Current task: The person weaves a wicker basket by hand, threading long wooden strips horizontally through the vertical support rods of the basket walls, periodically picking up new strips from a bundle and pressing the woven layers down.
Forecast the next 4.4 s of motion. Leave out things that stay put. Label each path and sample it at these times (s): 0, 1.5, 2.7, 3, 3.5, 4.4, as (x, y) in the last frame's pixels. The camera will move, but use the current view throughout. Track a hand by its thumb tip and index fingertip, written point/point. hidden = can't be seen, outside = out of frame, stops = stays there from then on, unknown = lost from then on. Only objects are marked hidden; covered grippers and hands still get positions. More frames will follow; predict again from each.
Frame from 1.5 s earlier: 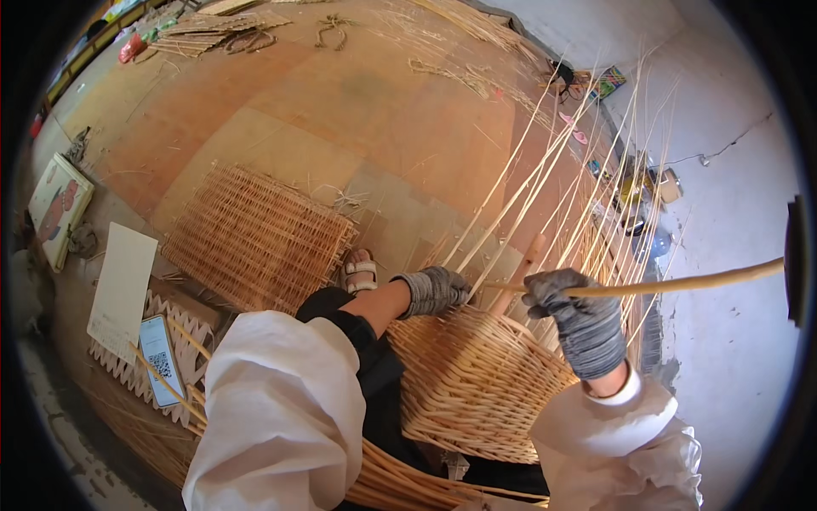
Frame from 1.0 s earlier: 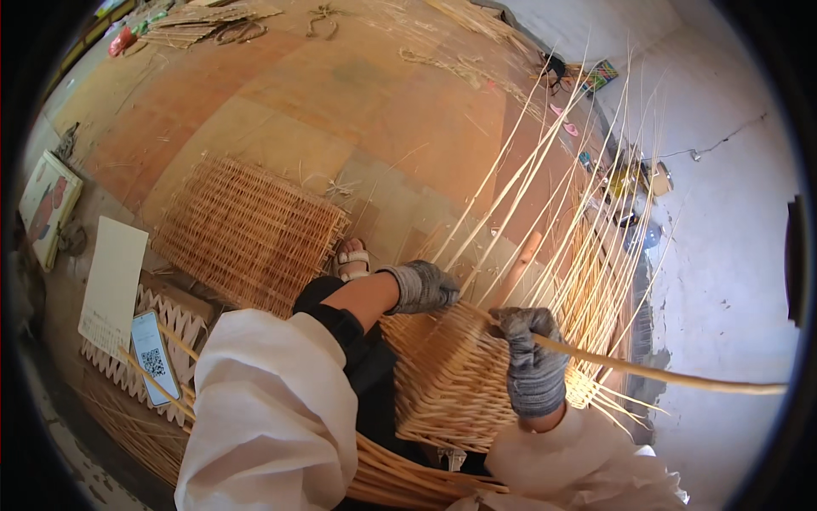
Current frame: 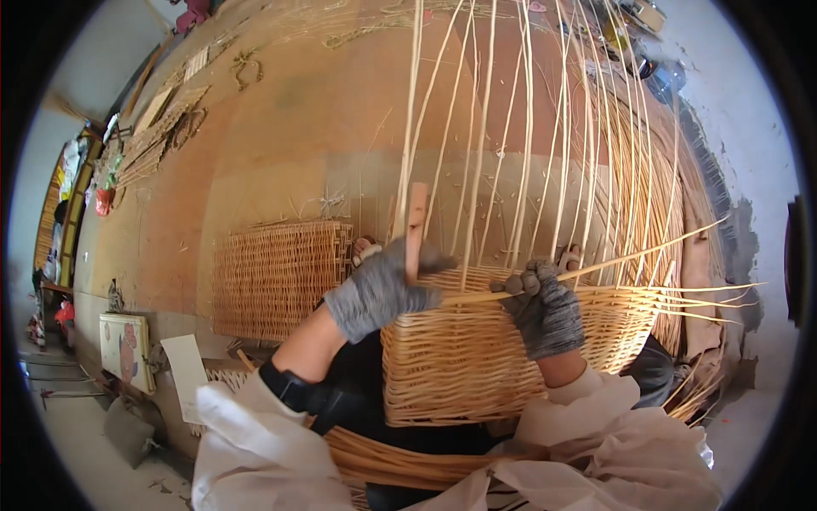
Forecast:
unfinished wicker basket: (498, 351) (506, 350) (507, 341) (525, 337) (530, 338) (547, 335)
long willow strip: (574, 273) (614, 271) (602, 271) (605, 220) (619, 277) (604, 171)
left hand: (450, 284)/(447, 274) (428, 292)/(407, 285) (480, 268)/(467, 250) (495, 289)/(474, 288) (509, 268)/(462, 251) (559, 267)/(535, 268)
right hand: (546, 263)/(542, 273) (560, 272)/(552, 270) (515, 287)/(516, 275) (567, 247)/(563, 228) (605, 262)/(600, 256) (601, 168)/(583, 144)

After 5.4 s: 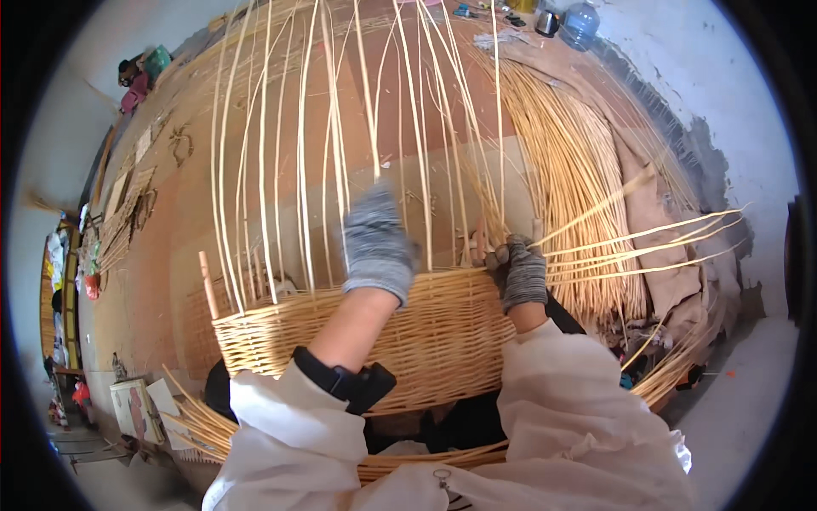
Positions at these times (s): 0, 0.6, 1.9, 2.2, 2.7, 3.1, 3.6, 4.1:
unfinished wicker basket: (402, 342) (394, 338) (386, 336) (382, 349) hidden hidden (284, 440) (290, 411)
long willow strip: (543, 240) (501, 130) (573, 264) (587, 250) hidden hidden hidden hidden
left hand: (412, 246)/(368, 196) (441, 259)/(423, 266) (510, 290)/(500, 256) (210, 295)/(220, 301) outside/(213, 490) (203, 465)/(170, 440) (183, 377)/(210, 379) (206, 354)/(222, 358)
right hand: (505, 232)/(512, 239) (495, 127)/(503, 104) (547, 250)/(551, 250) (531, 226)/(543, 242) outside outside (357, 306)/(363, 302) (344, 352)/(354, 318)

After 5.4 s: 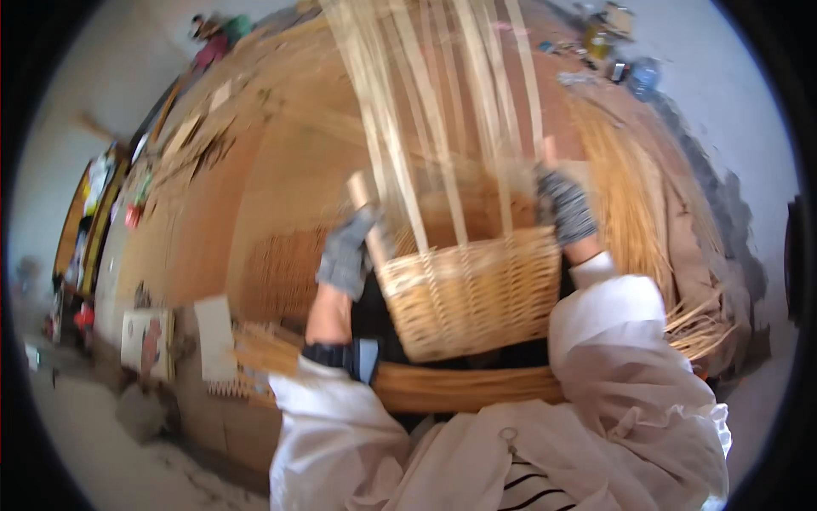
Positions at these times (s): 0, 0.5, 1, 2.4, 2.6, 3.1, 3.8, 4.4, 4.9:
bundle of willow strips: (453, 387) (378, 381) (369, 376) (386, 374) (385, 382) (389, 368) (380, 381) (381, 373) (405, 385)
long willow strip: hidden hidden hidden hidden hidden hidden hidden (357, 332) (372, 328)
left hand: (372, 207)/(381, 213) (357, 421)/(360, 417) (327, 363)/(328, 355) (345, 338)/(338, 319) (355, 347)/(346, 334) (343, 354)/(331, 356) (333, 365)/(324, 359) (343, 359)/(330, 346) (327, 342)/(295, 328)
right hand: (543, 178)/(535, 181) (457, 396)/(444, 351) (465, 410)/(439, 391) (384, 331)/(382, 321) (399, 376)/(394, 362) (404, 378)/(414, 350) (419, 320)/(433, 312) (399, 360)/(392, 341) (427, 358)/(416, 352)

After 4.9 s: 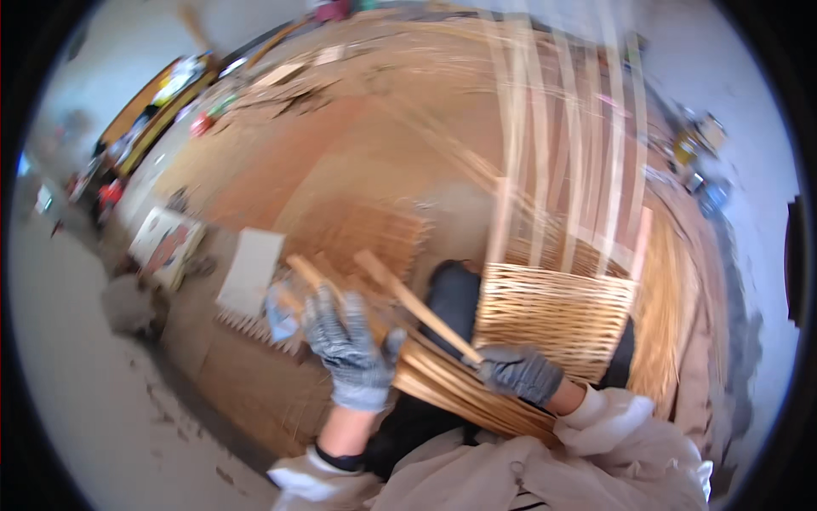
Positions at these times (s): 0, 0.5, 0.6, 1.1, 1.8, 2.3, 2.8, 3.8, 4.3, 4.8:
unfinished wicker basket: (555, 307) (555, 307) (555, 307) (543, 311) (551, 301) (536, 305) (551, 299) stops
bundle of willow strips: (453, 390) (483, 421) stops
long willow strip: (440, 326) (720, 327) (723, 332) (665, 284) (701, 267) (637, 301) (661, 277) (670, 261) (646, 232) (653, 283)
left hand: (400, 324)/(381, 297) (557, 370)/(560, 372) (554, 346)/(554, 341) (528, 290)/(526, 269) (595, 293)/(582, 287) (587, 305)/(573, 290) (615, 310)/(606, 283) (541, 300)/(541, 278) (547, 302)/(537, 278) (547, 305)/(535, 283)
right hand: (484, 370)/(472, 362) (620, 368)/(612, 353) (651, 349)/(644, 340) (655, 286)/(651, 285) (681, 256)/(682, 255) (664, 274)/(659, 269) (655, 273)/(648, 279) (664, 256)/(654, 271) (685, 216)/(674, 234) (706, 264)/(698, 277)

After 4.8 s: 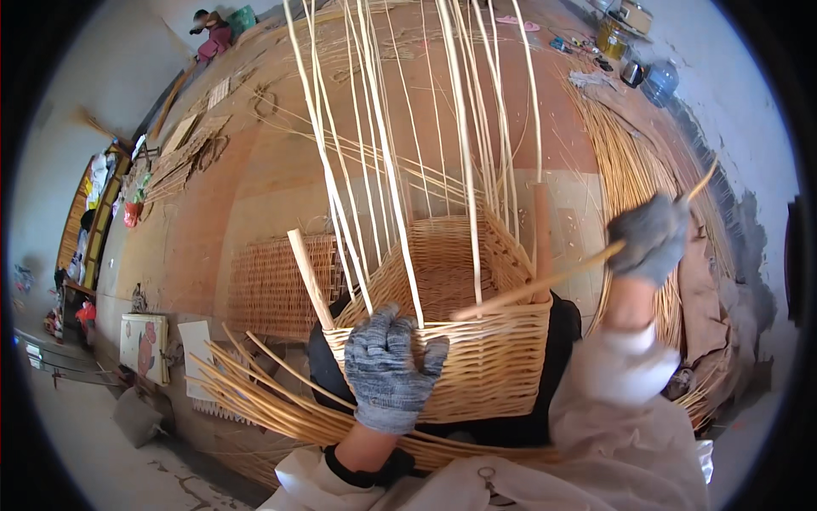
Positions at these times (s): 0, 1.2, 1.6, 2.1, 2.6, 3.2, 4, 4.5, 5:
unfinished wicker basket: (447, 332) (465, 332) (458, 322) (453, 328) (451, 353) (445, 336) (471, 327) (460, 326) (434, 340)
long willow strip: (606, 253) (640, 251) (649, 245) (601, 283) (623, 281) (626, 276) (704, 411) (375, 309) (604, 137)
left hand: (439, 341)/(407, 325) (451, 317)/(436, 281) (505, 303)/(491, 299) (512, 331)/(488, 308) (550, 327)/(530, 297) (552, 312)/(535, 287) (687, 408)/(687, 389) (383, 284)/(387, 291) (575, 173)/(569, 164)
right hand: (684, 204)/(674, 235) (629, 226)/(620, 276) (671, 207)/(657, 219) (634, 230)/(630, 239) (610, 264)/(600, 284) (608, 261)/(588, 260) (573, 226)/(565, 210) (523, 299)/(536, 273) (490, 267)/(496, 271)

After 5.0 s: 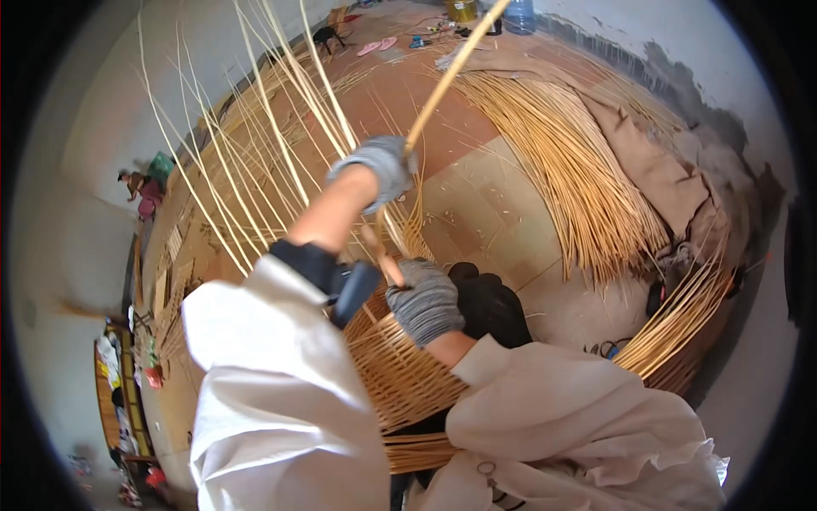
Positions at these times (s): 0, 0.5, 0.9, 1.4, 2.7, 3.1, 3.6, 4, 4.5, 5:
unfinished wicker basket: (389, 358) (398, 345) (387, 343) (408, 342) (399, 355) (397, 343) (397, 343) (397, 343) (395, 352) (403, 349)
bundle of willow strips: (419, 452) (419, 452) (419, 452) (419, 452) (419, 452) (352, 450) (423, 448) stops
long willow strip: (415, 134) (434, 226) (448, 224) (384, 320) hidden hidden hidden hidden hidden hidden
long willow strip: hidden hidden hidden hidden hidden hidden (454, 388) (448, 342) (438, 288) (477, 255)
left hand: (408, 180)/(403, 175) (437, 316)/(405, 298) (456, 319)/(419, 295) (381, 343)/(360, 328) (402, 353)/(375, 335) (310, 456)/(304, 451) (352, 424)/(329, 409) (367, 383)/(349, 368) (358, 355)/(335, 353) (381, 321)/(379, 324)
right hand: (389, 287)/(399, 286) (436, 324)/(434, 273) (458, 223)/(453, 210) (406, 300)/(394, 297) (400, 331)/(390, 307) (429, 453)/(421, 438) (418, 449)/(399, 387) (474, 327)/(479, 327) (454, 277)/(444, 284) (469, 274)/(469, 263)

